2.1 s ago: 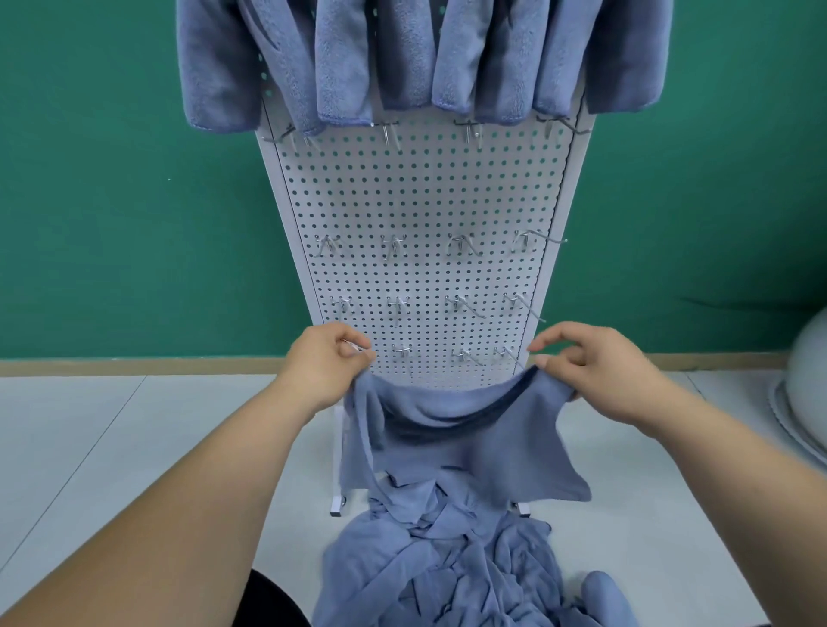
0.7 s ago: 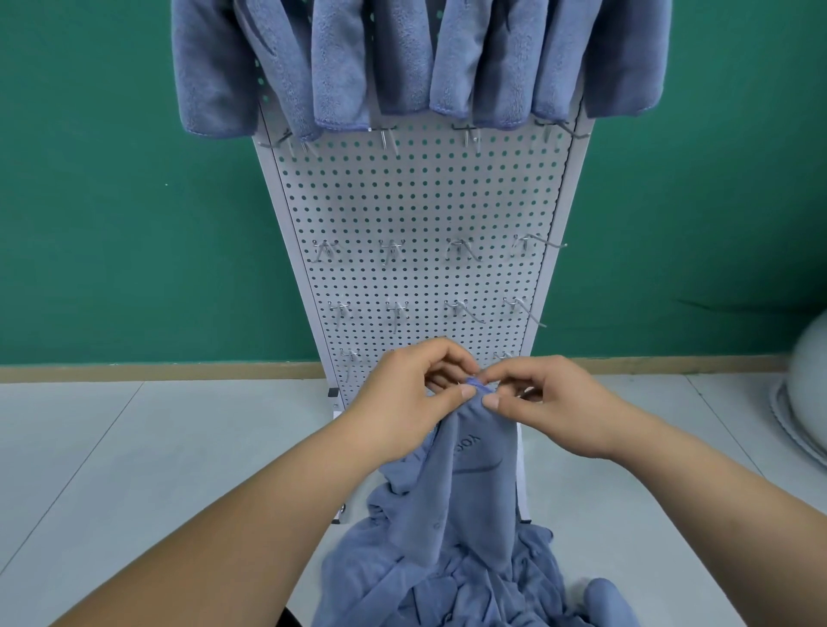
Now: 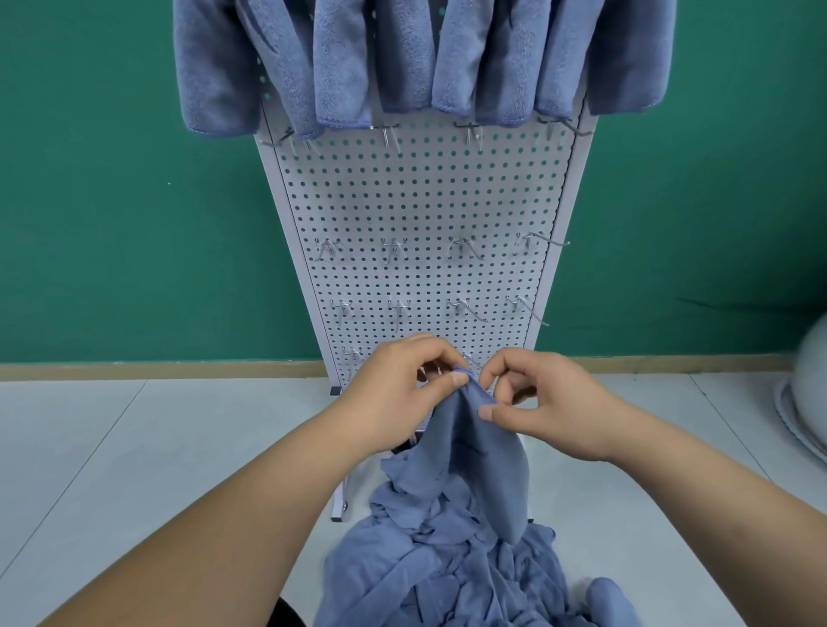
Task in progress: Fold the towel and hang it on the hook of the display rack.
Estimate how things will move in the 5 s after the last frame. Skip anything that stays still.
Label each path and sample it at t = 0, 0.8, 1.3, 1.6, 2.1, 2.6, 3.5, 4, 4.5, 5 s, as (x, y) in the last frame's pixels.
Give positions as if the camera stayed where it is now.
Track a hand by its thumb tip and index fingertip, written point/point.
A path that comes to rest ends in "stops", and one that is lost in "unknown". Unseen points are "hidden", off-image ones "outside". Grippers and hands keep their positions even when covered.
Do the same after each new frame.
blue towel: (472, 446) (441, 377) (467, 389) (469, 387) (486, 378) (481, 419) (467, 434) (501, 414) (456, 399) (469, 444)
left hand: (461, 375)/(464, 374) (327, 317)/(329, 320) (328, 325)/(330, 327) (331, 318)/(336, 318) (348, 312)/(351, 319) (465, 371)/(464, 372) (463, 373)/(479, 374) (428, 388)/(427, 375) (412, 365)/(413, 357) (418, 398)/(423, 370)
right hand: (484, 414)/(490, 394) (573, 363)/(581, 364) (594, 319)/(603, 304) (602, 310)/(607, 314) (620, 296)/(611, 308) (504, 361)/(503, 359) (471, 388)/(482, 374) (525, 344)/(522, 343) (535, 371)/(535, 367) (501, 380)/(501, 375)

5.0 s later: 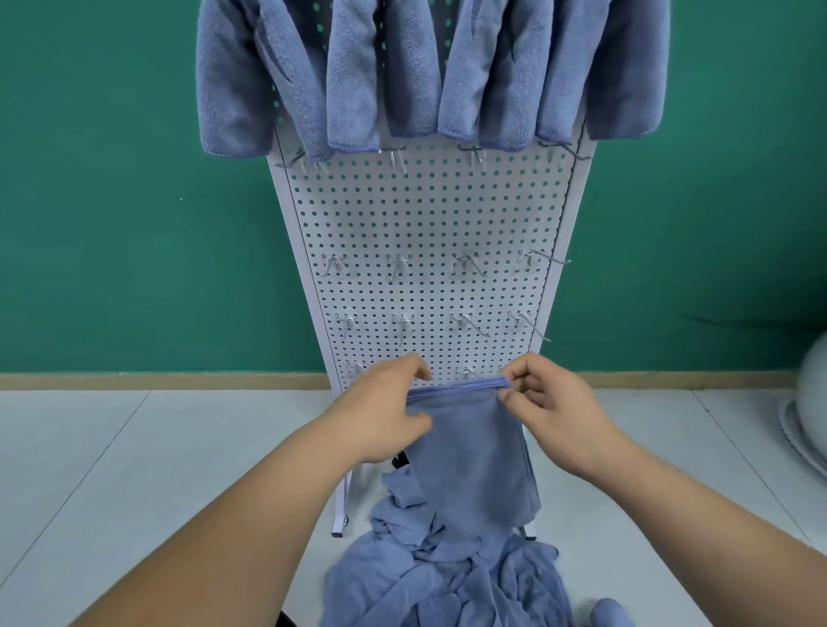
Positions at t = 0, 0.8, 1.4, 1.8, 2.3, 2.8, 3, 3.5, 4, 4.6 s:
blue towel: (472, 459) (466, 441) (449, 379) (479, 372) (480, 394) (480, 395) (481, 380) (480, 374) (481, 379) (458, 387)
left hand: (422, 413)/(427, 384) (452, 361)/(463, 353) (347, 310)/(355, 314) (355, 306)/(366, 323) (369, 357)/(373, 341) (383, 382)/(391, 381) (383, 357)/(376, 369) (377, 340)/(357, 364) (401, 341)/(382, 363) (429, 358)/(423, 369)
right hand: (503, 395)/(504, 391) (484, 452)/(487, 435) (556, 397)/(568, 395) (598, 318)/(600, 319) (580, 357)/(575, 344) (570, 384)/(558, 374) (574, 356)/(571, 344) (572, 345)/(576, 362) (556, 345)/(568, 351) (502, 374)/(483, 369)

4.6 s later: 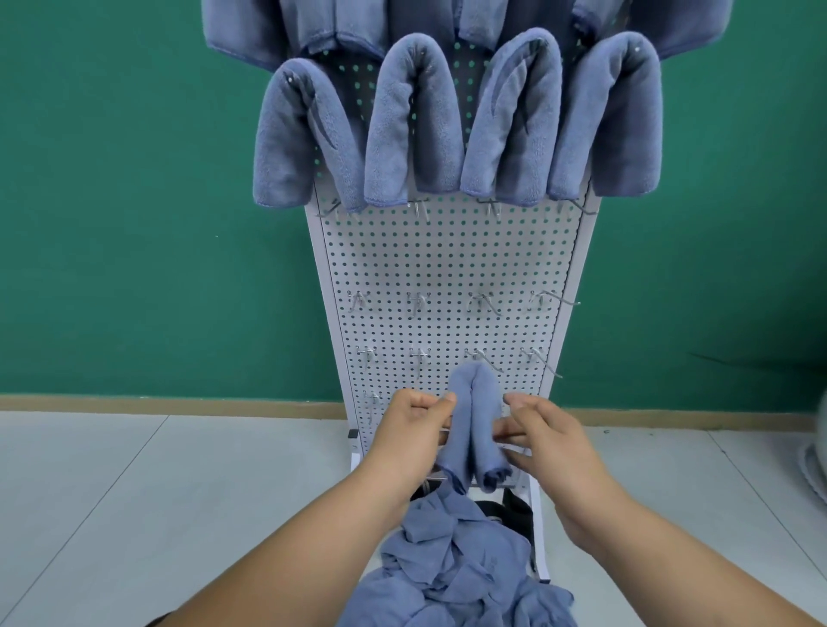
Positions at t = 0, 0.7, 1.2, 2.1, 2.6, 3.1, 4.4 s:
blue towel: (474, 420) (392, 360) (317, 222) (338, 248) stops
blue towel: hidden hidden hidden hidden hidden outside (484, 509)
left hand: (448, 391)/(442, 401) (369, 379)/(362, 331) (259, 243)/(256, 193) (338, 370)/(318, 331) (408, 557)/(411, 522) outside (505, 451)/(496, 416)
right hand: (516, 409)/(498, 403) (397, 376)/(400, 348) (342, 232)/(338, 197) (376, 358)/(378, 305) (492, 598)/(489, 577) outside (513, 440)/(502, 416)

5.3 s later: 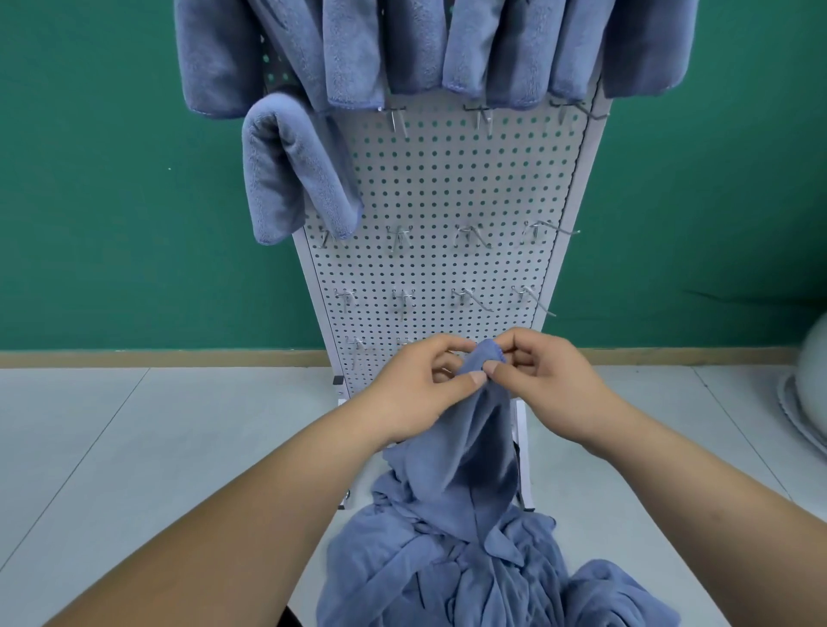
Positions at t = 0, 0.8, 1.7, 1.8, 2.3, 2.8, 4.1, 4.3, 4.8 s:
blue towel: (468, 433) (471, 452) (502, 430) (504, 448) (470, 444) (464, 401) (477, 456) (476, 469) (478, 466)
left hand: (481, 376)/(479, 353) (458, 364)/(458, 374) (474, 383)/(485, 360) (486, 387)/(494, 380) (393, 356)/(392, 365) (363, 348)/(365, 354) (473, 380)/(484, 363) (487, 393)/(488, 364) (482, 393)/(479, 389)
right hand: (490, 365)/(485, 365) (492, 382)/(497, 384) (507, 377)/(516, 385) (496, 381)/(502, 387) (527, 387)/(536, 390) (562, 357)/(560, 355) (497, 392)/(502, 394) (500, 388)/(508, 392) (492, 401)/(498, 403)

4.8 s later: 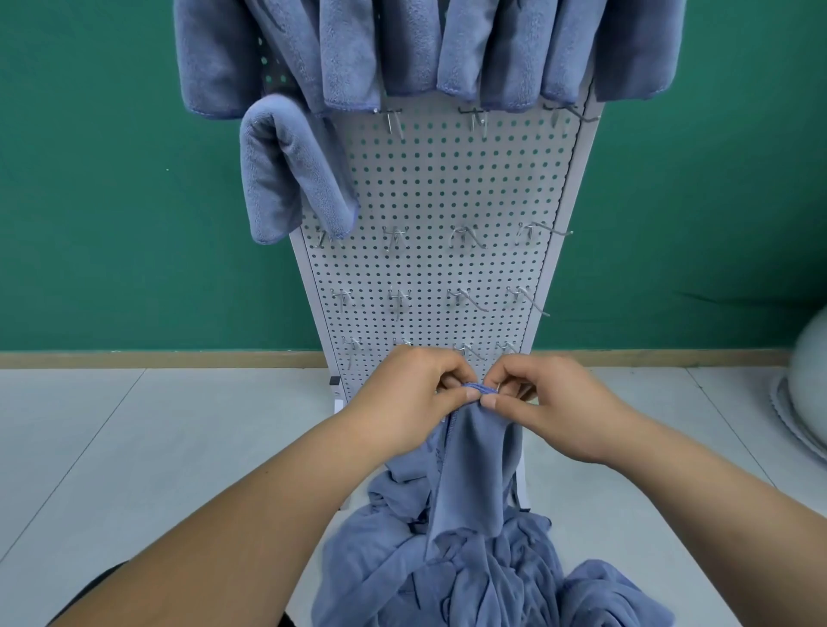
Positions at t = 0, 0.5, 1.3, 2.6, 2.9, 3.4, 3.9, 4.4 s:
blue towel: (472, 463) (464, 426) (455, 388) (478, 421) (467, 420) (472, 433) (480, 427) (467, 414)
left hand: (476, 391)/(473, 387) (382, 335)/(380, 334) (354, 328)/(352, 328) (430, 344)/(426, 347) (465, 370)/(464, 365) (468, 372)/(468, 368) (461, 367)/(456, 353) (415, 349)/(414, 343)
right hand: (486, 399)/(492, 401) (556, 376)/(569, 375) (577, 327)/(581, 327) (531, 335)/(530, 337) (482, 365)/(483, 361) (483, 370)/(480, 363) (496, 364)/(499, 360) (518, 355)/(516, 356)

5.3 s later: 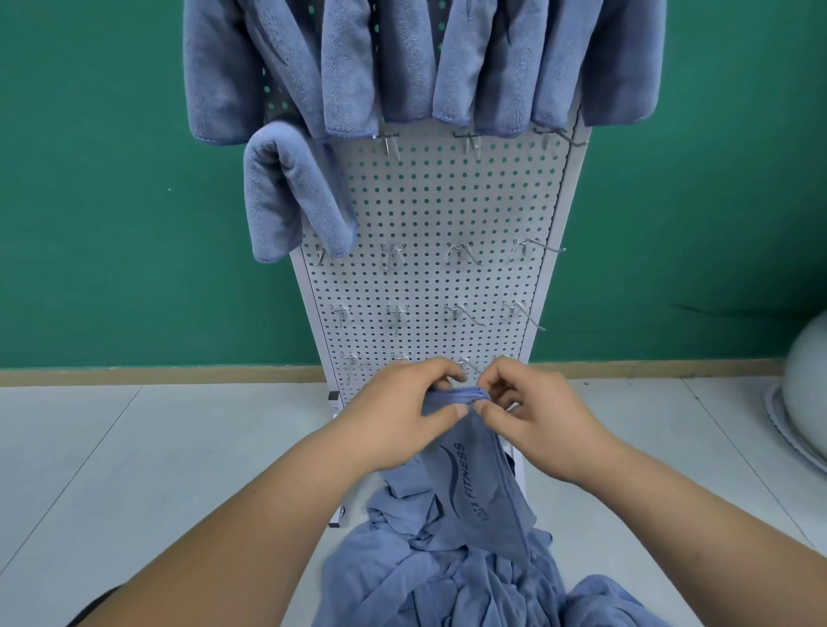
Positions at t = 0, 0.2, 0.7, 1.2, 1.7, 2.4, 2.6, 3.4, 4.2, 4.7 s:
blue towel: (473, 472) (471, 473) (469, 427) (446, 380) (478, 347) (478, 374) (482, 376) (471, 382) (460, 369) (424, 274)
left hand: (463, 407)/(466, 379) (464, 386)/(463, 382) (441, 345)/(448, 340) (360, 306)/(369, 304) (349, 296)/(358, 315) (398, 366)/(395, 341) (384, 376)/(396, 360) (376, 356)/(359, 368) (444, 377)/(450, 341) (401, 302)/(406, 238)
right hand: (479, 406)/(483, 402) (475, 402)/(479, 393) (480, 445)/(488, 429) (530, 443)/(546, 425) (587, 306)/(595, 296) (562, 376)/(562, 347) (572, 375)/(561, 356) (549, 362)/(565, 362) (484, 368)/(482, 341) (436, 282)/(445, 255)

